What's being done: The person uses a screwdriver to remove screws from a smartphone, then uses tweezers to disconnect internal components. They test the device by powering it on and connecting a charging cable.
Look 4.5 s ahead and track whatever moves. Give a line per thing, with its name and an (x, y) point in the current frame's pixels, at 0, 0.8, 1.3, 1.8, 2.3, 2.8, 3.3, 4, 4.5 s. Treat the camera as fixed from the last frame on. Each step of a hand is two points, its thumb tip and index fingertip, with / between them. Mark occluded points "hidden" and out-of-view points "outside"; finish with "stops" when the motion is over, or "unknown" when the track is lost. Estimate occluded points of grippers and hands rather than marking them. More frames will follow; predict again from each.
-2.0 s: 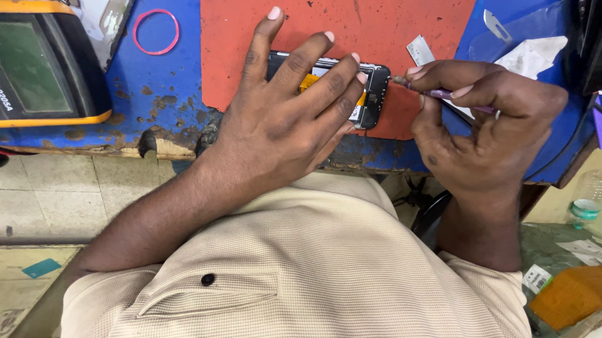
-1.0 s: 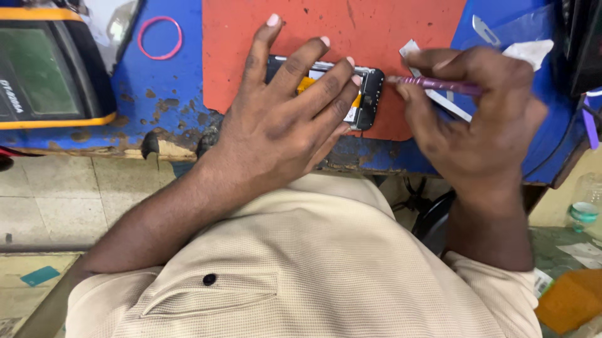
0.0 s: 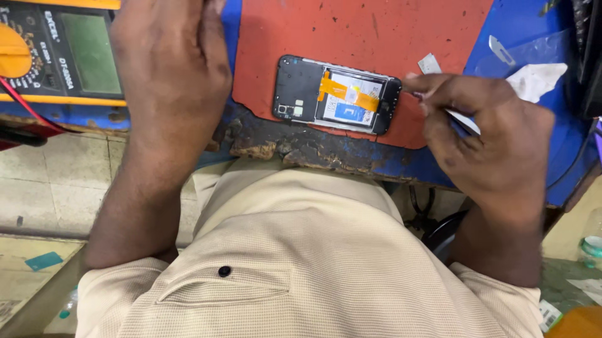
purple precision screwdriver: (428, 98) (447, 86) (496, 83) (524, 95) (468, 135) (443, 144) (445, 158) (440, 143) (437, 143)
left hand: (208, 18)/(216, 1) (275, 27)/(288, 16) (298, 23)/(305, 17) (272, 17)/(264, 32) (357, 112)/(350, 75) (364, 115)/(348, 65) (359, 117)/(341, 58) (370, 128)/(349, 57) (297, 95)/(276, 38)
right hand: (422, 90)/(446, 84) (412, 84)/(440, 68) (474, 81)/(530, 78) (500, 88)/(557, 87) (447, 128)/(527, 129) (424, 138)/(490, 137) (433, 149)/(511, 146) (412, 137)/(479, 133) (422, 135)/(455, 149)

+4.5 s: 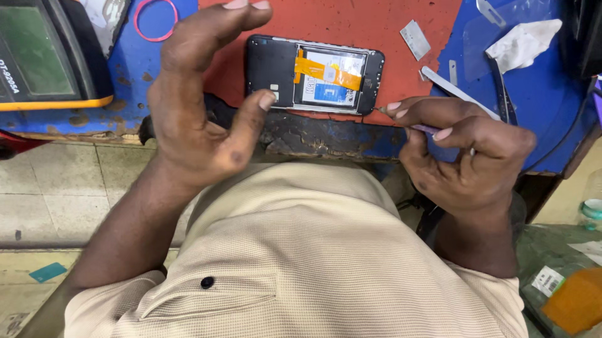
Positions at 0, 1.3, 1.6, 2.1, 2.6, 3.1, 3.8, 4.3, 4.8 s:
black Samsung smartphone: (314, 76) (317, 80) (317, 80) (318, 83) (320, 82) (321, 84) (321, 84) (319, 87) (312, 90)
purple precision screwdriver: (428, 130) (418, 134) (408, 130) (413, 133) (410, 125) (407, 127) (401, 124) (379, 112) (452, 68)
left hand: (271, 86)/(234, 24) (253, 95)/(252, 45) (273, 115)/(269, 30) (281, 119)/(278, 33) (300, 131)/(325, 84) (307, 130)/(316, 107) (301, 130)/(316, 109) (302, 133)/(315, 110) (269, 131)/(276, 42)
right hand: (412, 120)/(447, 135) (400, 123)/(433, 134) (390, 121)/(427, 118) (393, 127)/(432, 127) (400, 123)/(429, 129) (396, 121)/(436, 121) (398, 121)/(432, 122) (382, 113)/(363, 71) (447, 78)/(456, 36)

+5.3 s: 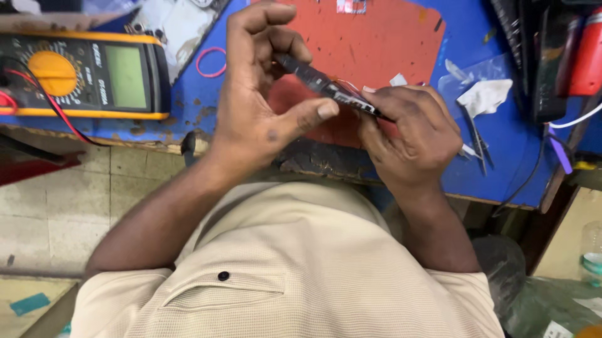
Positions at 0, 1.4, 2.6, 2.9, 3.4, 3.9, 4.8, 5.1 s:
black Samsung smartphone: (331, 89) outside outside outside outside outside outside outside
left hand: (339, 114)/(287, 19) (435, 23)/outside (438, 13)/outside (437, 12)/outside (438, 14)/outside (436, 11)/outside outside outside
right hand: (365, 109)/(373, 94) outside outside outside/(458, 0) outside/(459, 0) outside outside outside

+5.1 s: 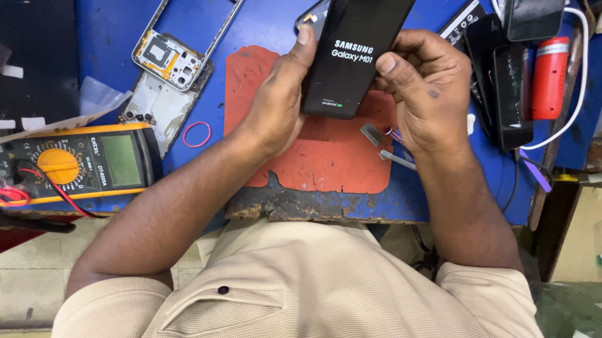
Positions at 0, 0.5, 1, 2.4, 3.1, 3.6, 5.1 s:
black Samsung smartphone: (354, 52) (350, 53) (343, 46) (392, 83) (270, 37) (266, 41) (317, 55)
dark blue phone back cover: (314, 19) (314, 19) (314, 19) (314, 19) (314, 19) (327, 32) (317, 53)
left hand: (301, 29)/(357, 41) (300, 28)/(362, 48) (292, 27)/(354, 37) (355, 81)/(344, 68) outside/(227, 32) (217, 5)/(225, 11) (267, 28)/(322, 8)
right hand: (385, 59)/(385, 43) (381, 55)/(384, 40) (404, 45)/(395, 45) (419, 111)/(397, 14) (407, 33)/(403, 9) (372, 51)/(374, 13) (328, 90)/(351, 23)

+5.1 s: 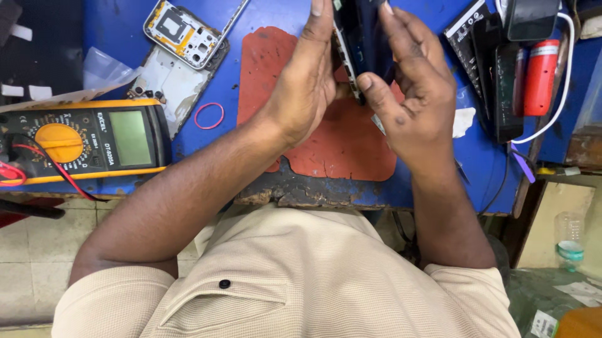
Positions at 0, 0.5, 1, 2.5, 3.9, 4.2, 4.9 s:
black Samsung smartphone: (350, 42) (349, 31) (379, 32) (404, 71) (340, 27) (283, 19) (298, 62)
dark blue phone back cover: (374, 39) (363, 28) hidden (409, 73) hidden hidden hidden
small SIM tray with red card: (330, 58) (330, 58) (330, 58) (330, 58) (330, 58) (330, 58) (347, 56)
left hand: (309, 8)/outside (343, 13)/outside (389, 65)/outside (360, 64)/(389, 53) (361, 44)/(355, 31) outside/(247, 11) unknown
right hand: (358, 81)/(392, 12) (345, 85)/(368, 32) (376, 78)/(402, 26) (436, 73)/(437, 57) (441, 34)/(439, 36) (361, 42)/(354, 34) (350, 56)/(359, 47)

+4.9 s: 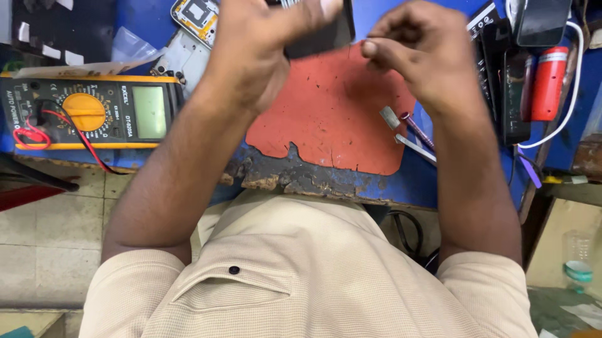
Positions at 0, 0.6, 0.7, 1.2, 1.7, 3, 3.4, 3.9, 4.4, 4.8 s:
black Samsung smartphone: (308, 41) (316, 75) (314, 78) (330, 100) (333, 129) (339, 131) (334, 112) (394, 22) (408, 12) (420, 2)
dark blue phone back cover: hidden (359, 83) (357, 86) (340, 93) (335, 121) (331, 94) hidden hidden hidden hidden
small SIM tray with red card: (361, 43) (384, 121) (384, 123) (408, 114) (365, 127) hidden hidden hidden hidden hidden
right hand: (364, 44)/(373, 36) (385, 120)/(397, 112) (387, 121)/(398, 111) (409, 111)/(424, 101) (367, 125)/(380, 118) (362, 126)/(366, 111) (319, 161)/(359, 100) (376, 64)/(412, 16) unknown

